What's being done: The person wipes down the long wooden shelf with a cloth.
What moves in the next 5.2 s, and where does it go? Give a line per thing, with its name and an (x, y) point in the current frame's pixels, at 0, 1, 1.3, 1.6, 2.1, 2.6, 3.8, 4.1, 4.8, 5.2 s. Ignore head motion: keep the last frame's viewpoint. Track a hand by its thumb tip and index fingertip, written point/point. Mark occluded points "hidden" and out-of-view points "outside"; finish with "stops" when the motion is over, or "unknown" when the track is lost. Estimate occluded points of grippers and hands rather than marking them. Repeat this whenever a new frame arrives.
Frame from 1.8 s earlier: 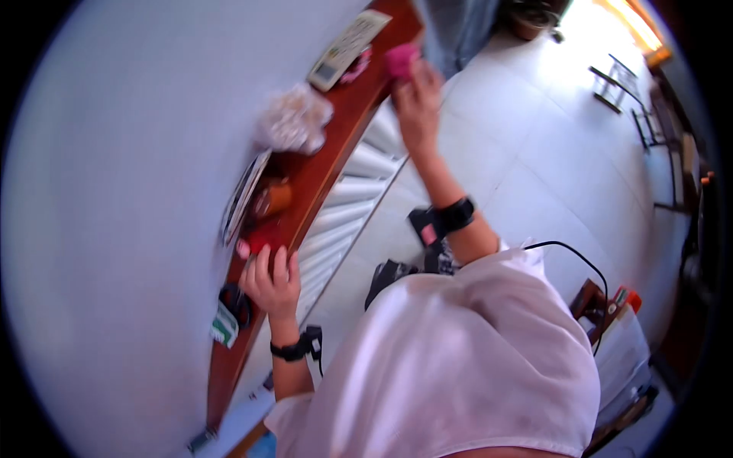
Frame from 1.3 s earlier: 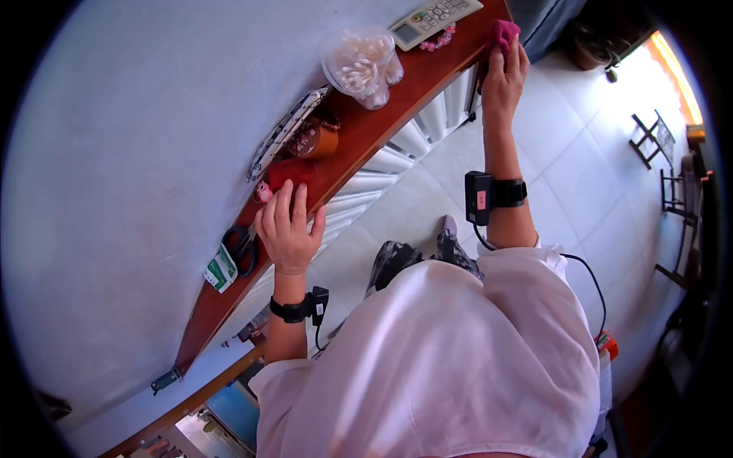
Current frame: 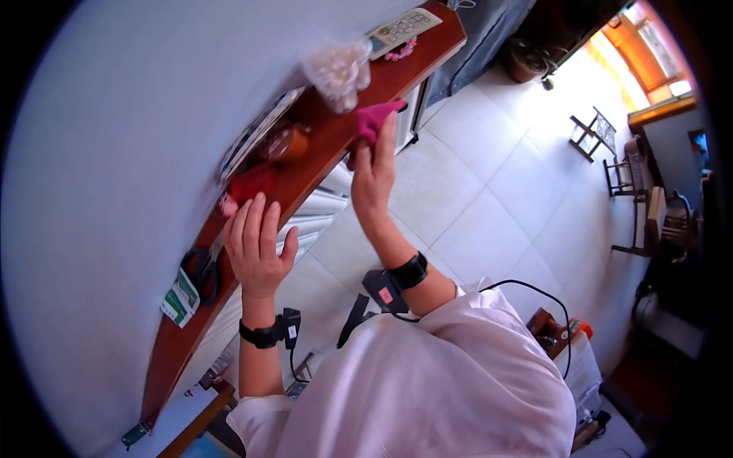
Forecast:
magenta cleaning cloth with black trim: (373, 120) (202, 339) (206, 342) (210, 339) (186, 365) (196, 342) (206, 326) (187, 361) (190, 361) (181, 376)
left hand: (289, 225)/(277, 204) (228, 416)/(218, 412) (200, 410)/(190, 407) (171, 392)/(157, 389) (178, 389)/(164, 375) (177, 386)/(164, 375) (177, 385)/(165, 375) (178, 384)/(166, 375) (176, 388)/(163, 381) (172, 396)/(160, 386)
right hand: (361, 142)/(389, 113) (203, 352)/(207, 330) (209, 354)/(211, 333) (209, 349)/(216, 330) (187, 370)/(189, 361) (197, 351)/(206, 340) (204, 332)/(213, 324) (188, 367)/(191, 358) (188, 368)/(195, 355) (182, 383)/(186, 371)

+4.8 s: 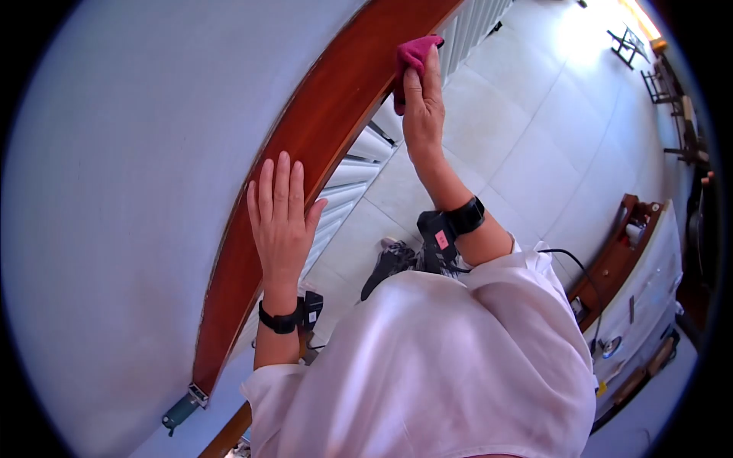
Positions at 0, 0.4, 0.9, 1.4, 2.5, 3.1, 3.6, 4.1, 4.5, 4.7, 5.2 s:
magenta cleaning cloth with black trim: (413, 60) (362, 126) (368, 113) (360, 80) (354, 73) (309, 150) (334, 98) (323, 96) (338, 119) (318, 95) (314, 99)
left hand: (319, 196)/(298, 163) (315, 204)/(291, 168) (311, 204)/(284, 167) (302, 205)/(266, 172) (303, 207)/(266, 173) (296, 205)/(258, 172) (300, 204)/(262, 171) (298, 204)/(257, 172) (298, 204)/(256, 170) (298, 204)/(257, 170) (301, 201)/(262, 167)
right hand: (409, 72)/(428, 47) (362, 143)/(384, 104) (363, 128)/(389, 91) (373, 93)/(366, 69) (363, 71)/(361, 62) (320, 140)/(312, 132) (345, 92)/(345, 91) (336, 92)/(339, 89) (349, 110)/(344, 106) (332, 90)/(326, 87) (332, 98)/(322, 92)

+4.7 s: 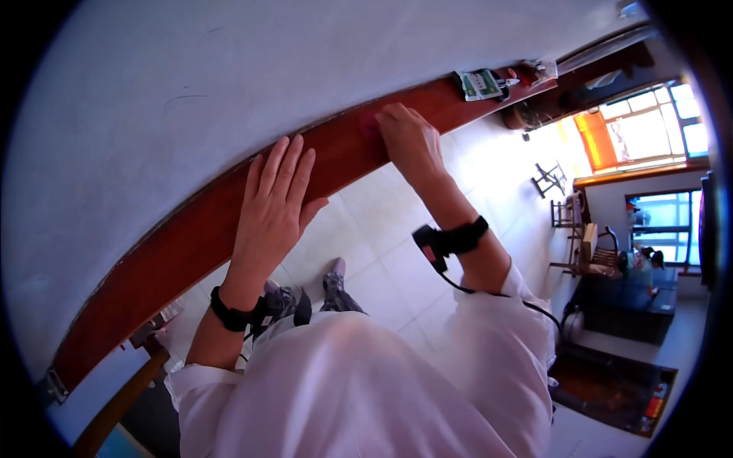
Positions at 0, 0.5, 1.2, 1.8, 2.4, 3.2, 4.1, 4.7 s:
magenta cleaning cloth with black trim: (371, 125) (367, 126) (436, 105) (405, 121) (348, 144) (335, 158) (279, 183) (295, 189)
left hand: (325, 199)/(311, 149) (326, 197)/(315, 150) (316, 188)/(306, 147) (292, 184)/(299, 145) (247, 315)/(238, 295) (312, 340)/(296, 332) (298, 375)/(280, 372) (295, 370)/(277, 368)
right hand: (386, 129)/(380, 124) (382, 134)/(376, 125) (442, 111)/(440, 106) (411, 126)/(406, 117) (361, 137)/(353, 130) (354, 153)/(334, 152) (299, 175)/(274, 176) (313, 178)/(288, 177)

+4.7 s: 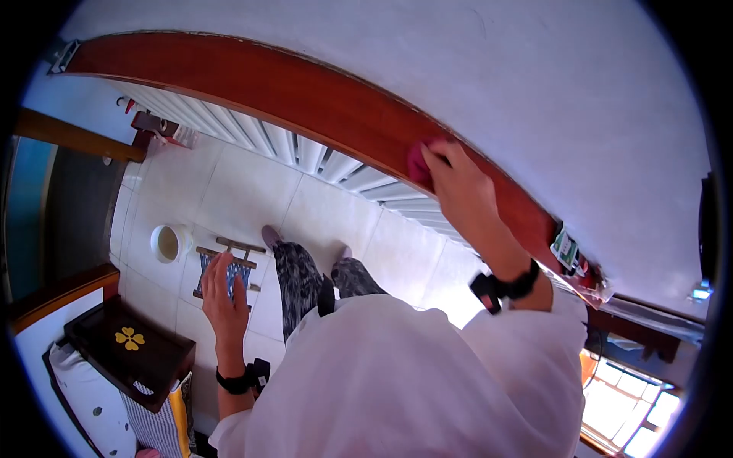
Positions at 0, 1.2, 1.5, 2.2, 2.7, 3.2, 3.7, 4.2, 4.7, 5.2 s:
magenta cleaning cloth with black trim: (420, 160) (471, 192) (359, 129) (160, 47) (301, 79) (534, 241) (503, 317) (486, 344) (455, 336) (428, 310)
left hand: (235, 276)/(226, 256) (260, 256)/(251, 234) (231, 265)/(218, 246) (152, 213)/(146, 191) (241, 235)/(240, 208) (416, 286)/(433, 269) outside outside (371, 440)/(363, 437) (413, 320)/(419, 293)
right hand: (439, 169)/(428, 148) (480, 198)/(476, 183) (369, 137)/(367, 111) (157, 67)/(162, 53) (317, 100)/(314, 87) (532, 249)/(538, 240) (514, 320)/(511, 305) (500, 350)/(490, 340) (462, 333)/(460, 319) (437, 323)/(442, 309)

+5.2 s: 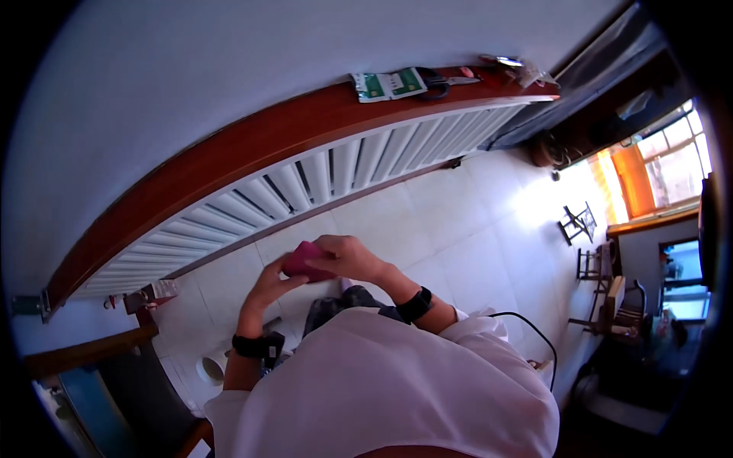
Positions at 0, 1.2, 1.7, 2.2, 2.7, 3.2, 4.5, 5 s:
magenta cleaning cloth with black trim: (308, 262) (382, 191) (376, 135) (365, 138) (342, 149) (375, 137) (378, 133) (351, 146)
left hand: (308, 280)/(304, 255) (377, 190)/(372, 174) (308, 118)/(290, 109) (306, 115)/(289, 109) (303, 115)/(289, 110) stops
right hand: (312, 267)/(313, 252) (395, 183)/(384, 180) (374, 130)/(376, 133) (371, 126)/(370, 129) (341, 142)/(345, 146) (376, 130)/(376, 131) (382, 123)/(382, 127) (350, 136)/(355, 141)

